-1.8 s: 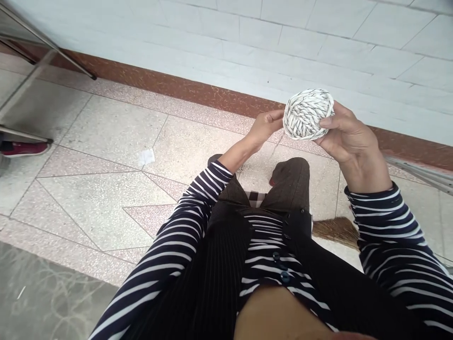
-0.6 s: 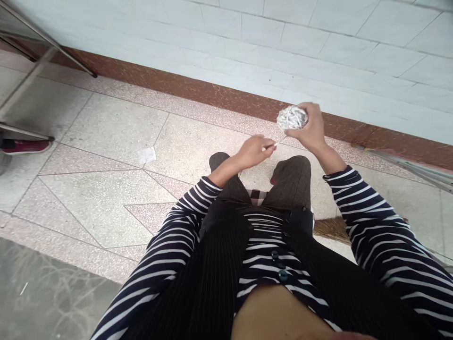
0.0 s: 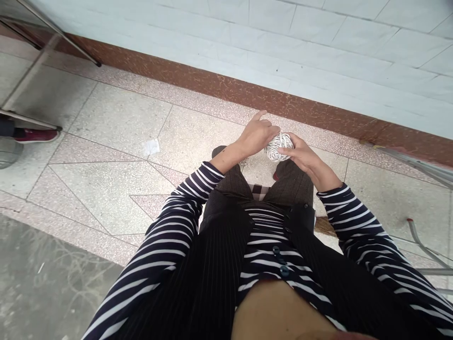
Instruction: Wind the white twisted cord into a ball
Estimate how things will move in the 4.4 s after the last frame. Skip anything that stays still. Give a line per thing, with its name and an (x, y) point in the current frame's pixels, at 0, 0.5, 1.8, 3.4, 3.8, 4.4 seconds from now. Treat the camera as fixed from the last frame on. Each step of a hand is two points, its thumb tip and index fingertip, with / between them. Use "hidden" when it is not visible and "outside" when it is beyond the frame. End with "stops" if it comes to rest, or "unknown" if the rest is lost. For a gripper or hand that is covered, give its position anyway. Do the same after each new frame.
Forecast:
ball of white twisted cord: (280, 147) (286, 147) (413, 43) outside outside (337, 61)
left hand: (277, 131)/(275, 139) (271, 123)/(273, 127) (274, 135)/(275, 143) (281, 52)/(288, 63) (258, 136)/(262, 136) (297, 100)/(304, 107)
right hand: (276, 150)/(278, 136) (283, 161)/(286, 133) (412, 73)/outside unknown

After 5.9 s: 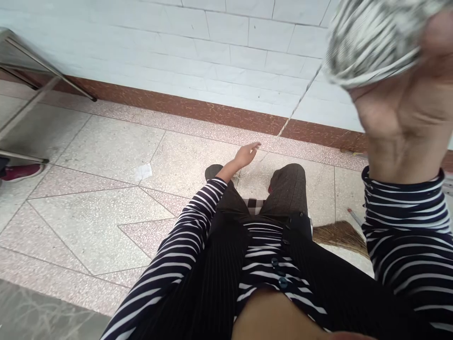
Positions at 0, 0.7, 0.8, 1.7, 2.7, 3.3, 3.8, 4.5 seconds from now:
ball of white twisted cord: (382, 38) (314, 86) (321, 80) (321, 73) (276, 156) (290, 116) (320, 72) (281, 151)
left hand: (258, 149)/(264, 146) (266, 141)/(269, 149) (265, 146)/(268, 154) (284, 128)/(284, 136) (272, 139)/(271, 142) (270, 141)/(268, 151) (278, 129)/(274, 138) (276, 136)/(276, 138)

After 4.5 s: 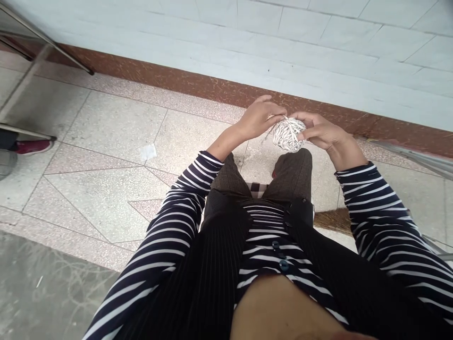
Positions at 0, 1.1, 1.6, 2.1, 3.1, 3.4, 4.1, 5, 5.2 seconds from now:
ball of white twisted cord: (289, 134) (339, 48) (344, 55) (355, 41) outside outside (357, 24) (377, 4) (364, 23)
left hand: (285, 116)/(284, 119) (286, 127)/(282, 136) (271, 131)/(268, 141) (277, 141)/(276, 140) (265, 126)/(267, 129) (265, 108)/(270, 111) (256, 115)/(258, 122) (279, 140)/(277, 147) (270, 146)/(268, 152)
right hand: (292, 137)/(285, 123) (348, 82)/outside (346, 73)/(387, 5) (366, 58)/outside unknown

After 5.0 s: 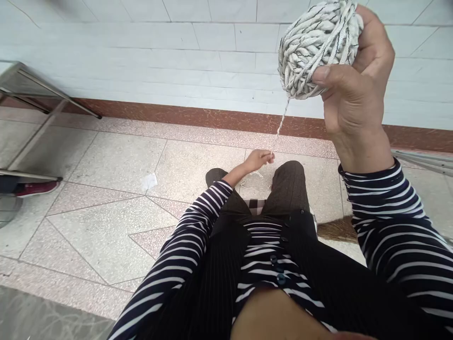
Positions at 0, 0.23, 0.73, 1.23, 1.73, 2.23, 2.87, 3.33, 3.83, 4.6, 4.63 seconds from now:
ball of white twisted cord: (319, 50) (315, 62) (311, 66) (326, 51) (313, 52) (331, 46) (338, 61) (319, 55) (320, 74) (322, 68) (319, 70)
left hand: (271, 155)/(271, 162) (264, 162)/(263, 168) (261, 144)/(263, 150) (269, 138)/(271, 148) (275, 124)/(275, 133) (258, 153)/(261, 160) (283, 147)/(287, 154) (276, 128)/(281, 133) (266, 133)/(266, 132) (262, 123)/(261, 129) (260, 119)/(260, 126)
right hand: (310, 82)/(342, 14) (309, 86)/(332, 31) (308, 92)/(330, 36) (329, 81)/(348, 22) (311, 85)/(341, 18) (331, 71)/(364, 16) (331, 78)/(353, 39) (307, 85)/(341, 25) (309, 94)/(340, 45) (308, 95)/(337, 36) (306, 95)/(334, 35)

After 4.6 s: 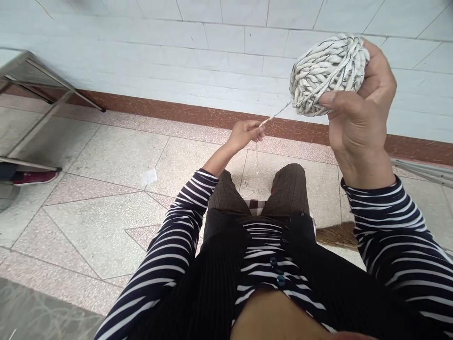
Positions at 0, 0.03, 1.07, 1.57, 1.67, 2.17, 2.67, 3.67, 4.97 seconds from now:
ball of white twisted cord: (328, 75) (325, 77) (317, 73) (281, 137) (274, 151) (284, 136) (301, 109) (329, 64) (358, 59)
left hand: (265, 125)/(265, 131) (264, 121)/(263, 128) (276, 138)/(273, 148) (270, 148)/(263, 156) (266, 145)/(259, 151) (268, 143)/(267, 146) (268, 138)/(268, 144) (274, 151)/(272, 157) (256, 151)/(258, 157)
right hand: (315, 100)/(346, 45) (312, 100)/(343, 44) (305, 96)/(339, 42) (276, 148)/(277, 128) (273, 159)/(271, 143) (289, 145)/(281, 119) (308, 120)/(300, 88) (325, 90)/(347, 51) (351, 88)/(384, 49)

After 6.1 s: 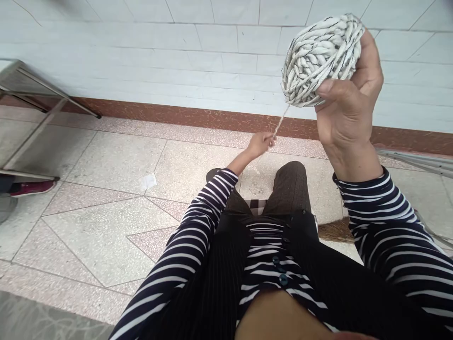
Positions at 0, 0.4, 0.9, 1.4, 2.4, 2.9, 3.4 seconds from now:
ball of white twisted cord: (322, 61) (317, 82) (327, 61) (298, 95) (318, 78) (278, 147) (281, 130)
left hand: (270, 139)/(275, 143) (259, 155)/(257, 161) (284, 145)/(285, 153) (272, 143)/(270, 145) (271, 163)/(272, 174) (265, 134)/(262, 144) (269, 140)/(269, 142)
right hand: (313, 91)/(343, 34) (312, 105)/(339, 54) (316, 93)/(349, 36) (297, 110)/(315, 69) (306, 98)/(333, 54) (277, 150)/(273, 138) (287, 137)/(278, 110)

